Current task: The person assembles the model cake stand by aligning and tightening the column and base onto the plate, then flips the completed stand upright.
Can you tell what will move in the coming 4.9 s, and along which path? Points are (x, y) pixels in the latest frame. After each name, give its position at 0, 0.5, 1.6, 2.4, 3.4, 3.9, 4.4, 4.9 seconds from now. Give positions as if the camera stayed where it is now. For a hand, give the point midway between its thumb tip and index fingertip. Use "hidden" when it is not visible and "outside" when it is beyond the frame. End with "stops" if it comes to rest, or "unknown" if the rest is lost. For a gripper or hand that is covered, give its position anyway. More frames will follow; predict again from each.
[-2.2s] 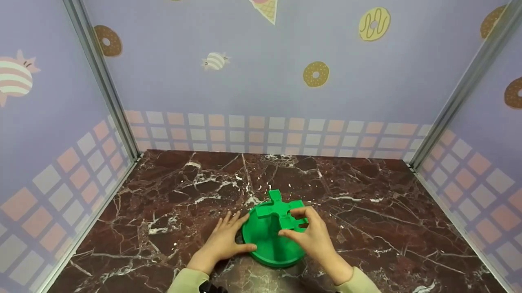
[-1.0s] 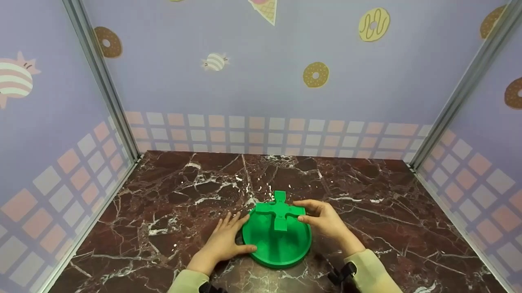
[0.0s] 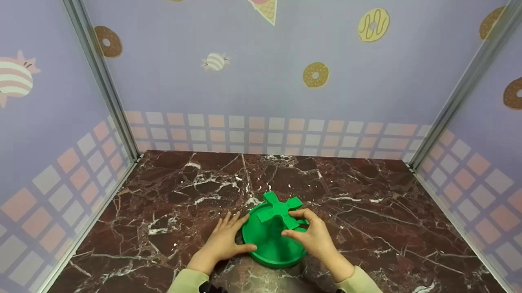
right hand: (282, 219) (277, 222) (292, 202) (290, 211) (280, 221) (276, 223) (293, 201) (290, 203)

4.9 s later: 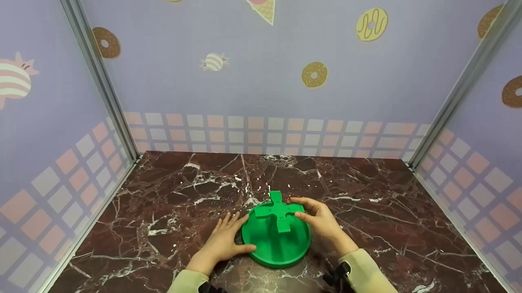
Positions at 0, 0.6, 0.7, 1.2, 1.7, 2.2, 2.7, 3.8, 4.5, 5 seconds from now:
right hand: (290, 203) (290, 211) (290, 212) (287, 217) (284, 221) (278, 223) (291, 203) (289, 206) stops

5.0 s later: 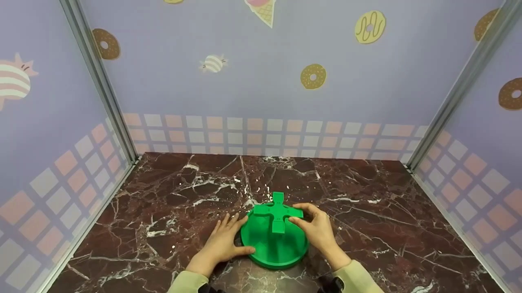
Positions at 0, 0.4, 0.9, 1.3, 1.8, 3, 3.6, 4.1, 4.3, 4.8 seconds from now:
green cross-shaped stand base: (278, 211) (278, 211) (278, 211) (278, 211) (278, 211) (278, 203) (279, 176) (277, 172) (272, 171) (270, 165)
green round cake stand plate: (275, 238) (275, 238) (275, 238) (275, 238) (275, 238) (275, 233) (278, 214) (277, 208) (276, 205) (278, 202)
right hand: (288, 208) (288, 209) (296, 209) (300, 224) (299, 233) (300, 228) (304, 208) (304, 205) (303, 206) (309, 200)

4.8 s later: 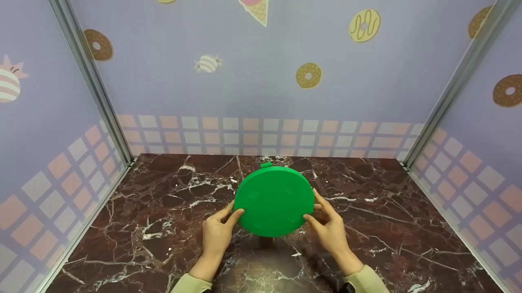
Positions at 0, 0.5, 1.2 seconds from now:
green cross-shaped stand base: (266, 165) (270, 197) (277, 243)

